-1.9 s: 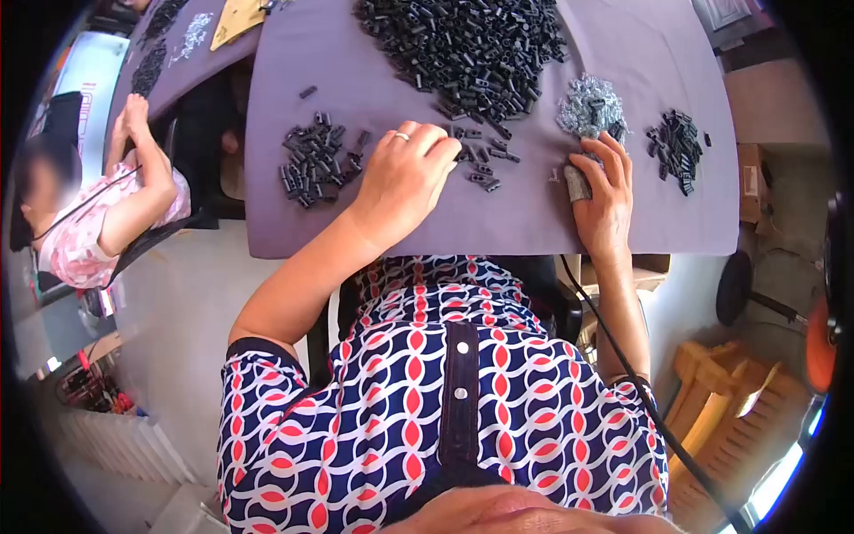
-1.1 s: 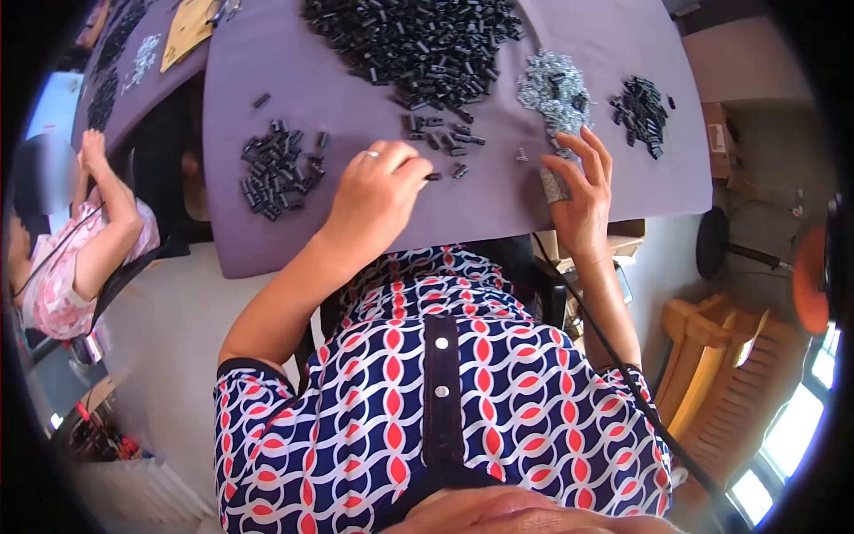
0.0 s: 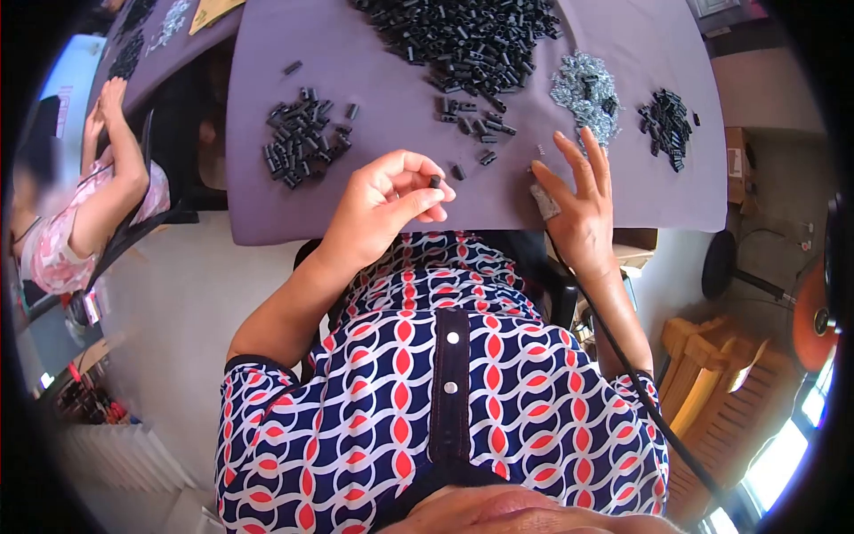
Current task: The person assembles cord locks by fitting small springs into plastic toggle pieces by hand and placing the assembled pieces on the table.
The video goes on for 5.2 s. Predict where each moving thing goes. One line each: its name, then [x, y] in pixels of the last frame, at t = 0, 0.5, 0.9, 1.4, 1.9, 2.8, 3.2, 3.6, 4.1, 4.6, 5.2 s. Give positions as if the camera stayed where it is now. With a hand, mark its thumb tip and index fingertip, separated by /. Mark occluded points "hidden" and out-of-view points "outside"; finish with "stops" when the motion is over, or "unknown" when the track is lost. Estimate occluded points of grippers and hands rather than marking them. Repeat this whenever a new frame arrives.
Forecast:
black cord lock barrel: [435, 182] [432, 184] [454, 171] [470, 177] [466, 184] [465, 191] [457, 229] [436, 180] [448, 178] [430, 155] [420, 150]
left hand: [434, 191]/[440, 178] [428, 189]/[443, 179] [441, 166]/[450, 162] [459, 183]/[469, 168] [462, 195]/[467, 185] [458, 195]/[463, 181] [449, 234]/[461, 226] [427, 187]/[437, 178] [443, 187]/[451, 169] [427, 165]/[428, 157] [414, 157]/[419, 149]
right hand: [565, 200]/[540, 163] [529, 187]/[528, 166] [482, 186]/[483, 168] [488, 189]/[489, 168] [492, 195]/[482, 172] [495, 198]/[486, 178] [463, 228]/[467, 216] [454, 169]/[448, 168] [463, 191]/[459, 170] [491, 108]/[472, 84] [473, 90]/[456, 75]

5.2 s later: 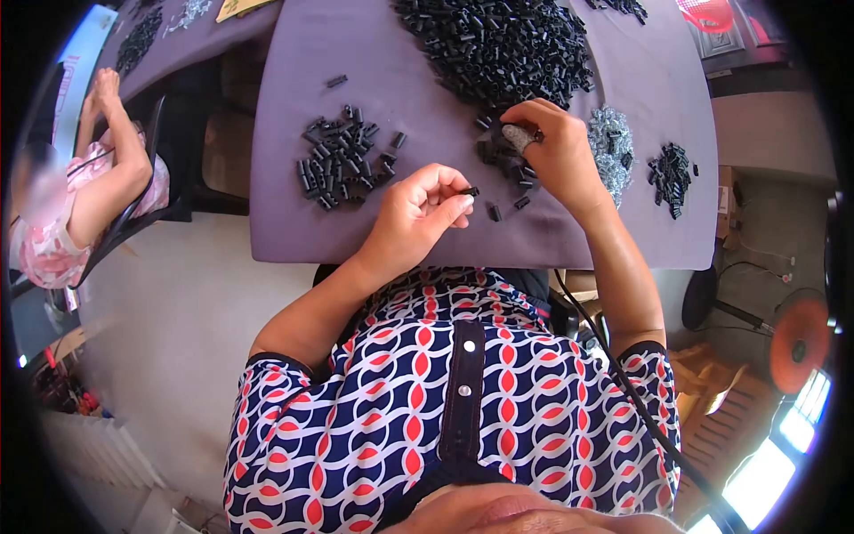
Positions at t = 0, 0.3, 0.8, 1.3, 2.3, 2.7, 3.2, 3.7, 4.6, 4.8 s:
black cord lock barrel: [470, 192] [472, 188] [504, 204] [496, 206] [502, 217] [496, 216] [499, 220] [505, 237] [500, 203] [507, 207]
black cord lock plunger: [503, 123] [505, 166] [515, 203] [501, 204] [525, 207] [511, 216] [508, 219] [508, 212] [508, 199] [515, 201]
left hand: [465, 199]/[467, 190] [465, 193]/[468, 187] [497, 207]/[498, 205] [487, 211]/[490, 206] [494, 221]/[497, 217] [491, 219]/[492, 216] [495, 229]/[497, 221] [494, 232]/[501, 238] [492, 215]/[499, 206] [492, 213]/[501, 201]
right hand: [519, 138]/[506, 122] [515, 171]/[506, 159] [525, 212]/[518, 195] [511, 214]/[499, 197] [526, 211]/[524, 195] [523, 218]/[520, 204] [515, 230]/[510, 214] [540, 252]/[518, 233] [519, 232]/[521, 177] [507, 236]/[519, 164]

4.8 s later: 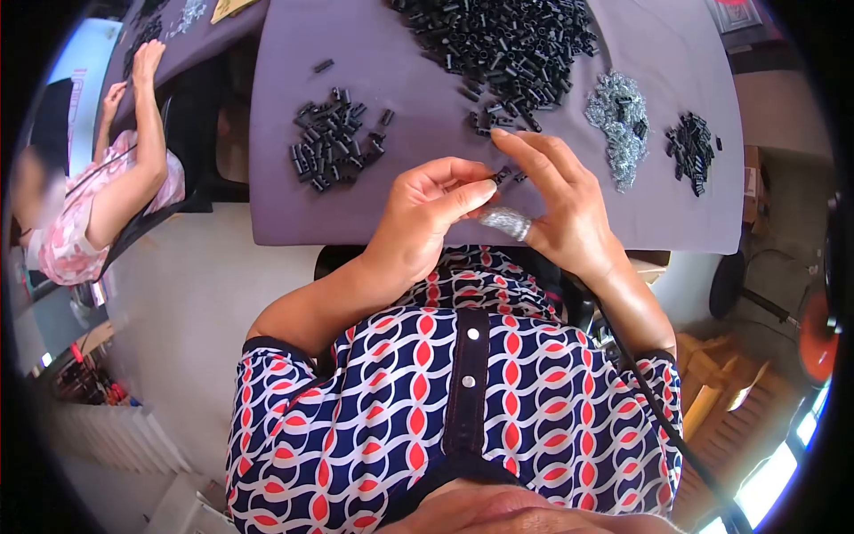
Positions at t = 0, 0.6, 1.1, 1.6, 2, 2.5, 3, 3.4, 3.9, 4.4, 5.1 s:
black cord lock barrel: [496, 179] [518, 212] hidden hidden hidden hidden hidden hidden hidden hidden hidden
black cord lock plunger: [504, 172] [522, 207] hidden hidden hidden hidden hidden hidden hidden hidden hidden
assembled black cord lock: hidden hidden hidden [623, 117] [613, 112] [616, 105] [634, 107] [620, 107] [609, 101] [618, 112] [616, 108]
assembled black cord lock: [640, 128] [640, 128] [640, 128] [640, 128] [640, 128] [640, 128] [640, 128] [640, 128] [639, 127] [668, 128] hidden
left hand: [479, 186]/[490, 173] [505, 205]/[524, 210] [451, 154]/[455, 151] [528, 166]/[535, 149] [620, 123]/[623, 106] [618, 111]/[625, 95] [636, 120]/[650, 101] [621, 106]/[637, 101] [611, 109]/[626, 96] [619, 115]/[634, 111] [624, 114]/[628, 108]
right hand: [499, 210]/[503, 131] [500, 225]/[503, 177] [564, 159]/[569, 125] [670, 171]/[672, 142] [664, 174]/[670, 148] [662, 166]/[676, 146] [677, 176]/[684, 155] [651, 142]/[656, 122] [648, 150]/[646, 124] [670, 147]/[676, 126] [668, 168]/[665, 135]

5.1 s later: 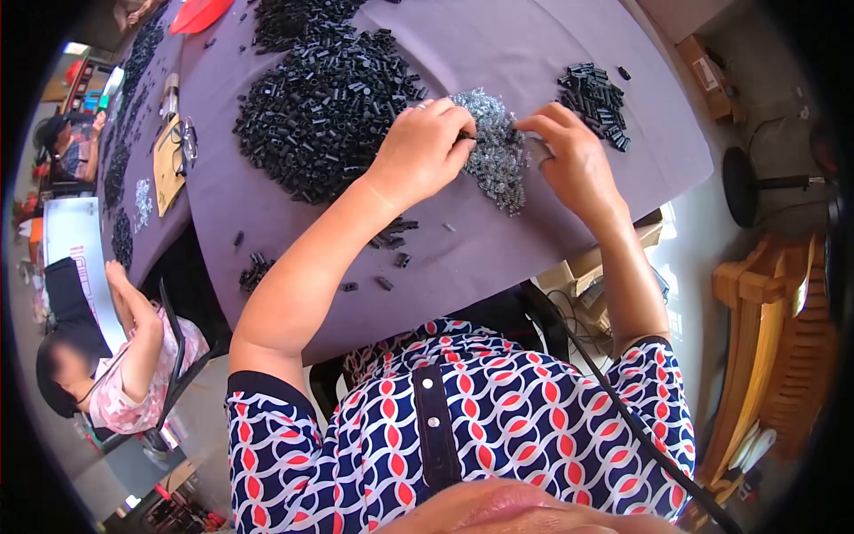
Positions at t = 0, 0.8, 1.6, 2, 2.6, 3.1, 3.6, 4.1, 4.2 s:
assembled black cord lock: [467, 135] [479, 141] [481, 137] [482, 137] [512, 151] [555, 125] hidden hidden hidden
left hand: [468, 141]/[466, 132] [473, 149]/[475, 138] [476, 132]/[480, 135] [474, 123]/[481, 128] [506, 144]/[514, 129] [353, 262]/[350, 233] [387, 301]/[376, 281] [354, 295]/[343, 277] [357, 295]/[349, 278]
right hand: [553, 155]/[526, 127] [547, 148]/[536, 121] [490, 154]/[480, 123] [495, 150]/[491, 124] [515, 173]/[502, 136] [560, 139]/[542, 112] [484, 127]/[462, 94] [460, 164]/[438, 125] [459, 174]/[437, 136]

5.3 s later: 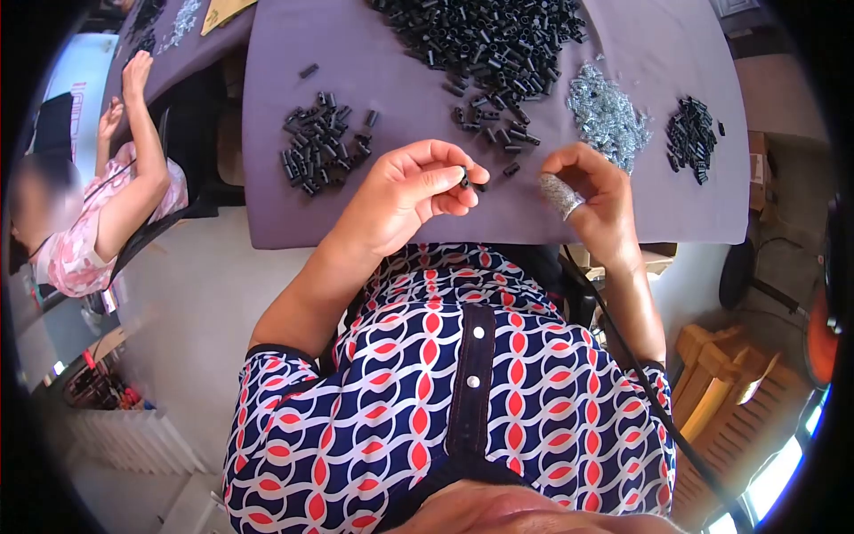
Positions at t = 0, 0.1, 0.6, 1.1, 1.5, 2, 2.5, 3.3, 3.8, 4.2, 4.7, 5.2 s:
black cord lock barrel: [464, 179] [469, 179] [478, 185] [495, 195] [486, 230] [470, 262] [452, 214] [448, 202] [448, 198] [449, 195] [470, 174] [490, 164]
small metal spring: [543, 175] [531, 181] [510, 193] [502, 194] hidden hidden hidden hidden hidden hidden hidden hidden
black cord lock plunger: hidden hidden hidden hidden hidden hidden hidden hidden hidden hidden [507, 129] [501, 157]
left hand: [454, 171]/[470, 163] [457, 168]/[474, 162] [478, 197]/[491, 173] [484, 193]/[491, 184] [477, 238]/[480, 221] [457, 269]/[463, 258] [448, 224]/[451, 215] [441, 211]/[447, 202] [441, 207]/[448, 196] [444, 206]/[448, 196] [468, 181]/[470, 174] [486, 171]/[490, 166]
right hand: [547, 188]/[551, 169] [538, 183]/[538, 175] [522, 205]/[513, 183] [512, 208]/[510, 179] [513, 238]/[495, 213] [493, 266]/[478, 247] [528, 126]/[526, 100] [553, 130]/[521, 97] [493, 92]/[483, 86] [484, 102]/[473, 92] [511, 145]/[501, 124] [512, 171]/[500, 150]

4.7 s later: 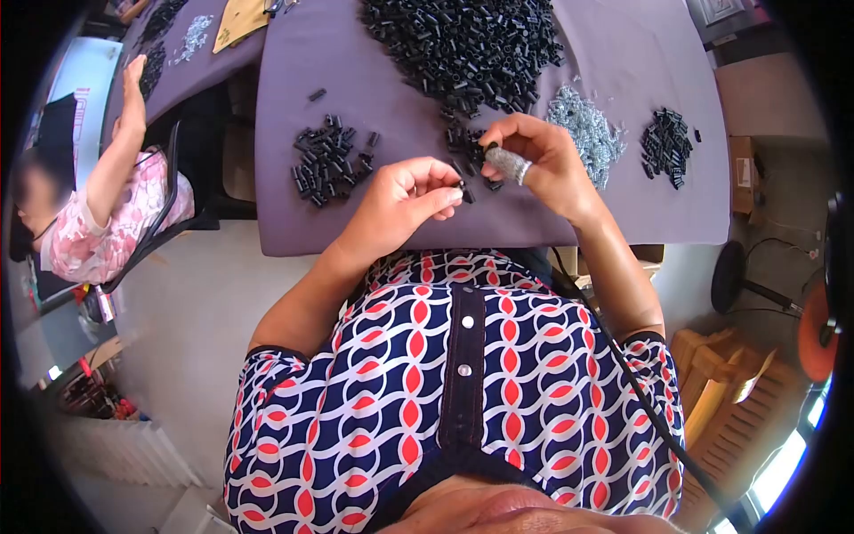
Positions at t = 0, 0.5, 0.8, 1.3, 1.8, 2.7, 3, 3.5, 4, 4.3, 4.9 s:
black cord lock barrel: [459, 187] [475, 179] [475, 183] [473, 185] [472, 201] [488, 203] [487, 207] [582, 149] [612, 130] stops
black cord lock plunger: [490, 147] [485, 171] [482, 177] [481, 183] [478, 200] [494, 198] hidden hidden hidden hidden hidden
black cord lock barrel: [372, 139] [372, 139] [372, 139] [372, 139] [372, 139] [372, 139] [372, 139] [372, 139] [372, 139] [376, 135] [397, 139]
left hand: [457, 192]/[459, 187] [472, 183]/[476, 179] [468, 179]/[473, 180] [469, 190]/[469, 176] [469, 204]/[472, 207] [482, 198]/[490, 200] [481, 195]/[488, 199] [447, 205]/[446, 187] [364, 132]/[362, 119] [376, 139]/[373, 126] [395, 141]/[397, 131]
right hand: [494, 160]/[485, 143] [494, 183]/[484, 165] [501, 185]/[486, 171] [516, 193]/[491, 173] [503, 206]/[474, 186] [486, 212]/[496, 189] [486, 217]/[492, 197] [569, 153]/[579, 126] [622, 157]/[624, 114] [624, 161]/[624, 119] [590, 187]/[575, 159]

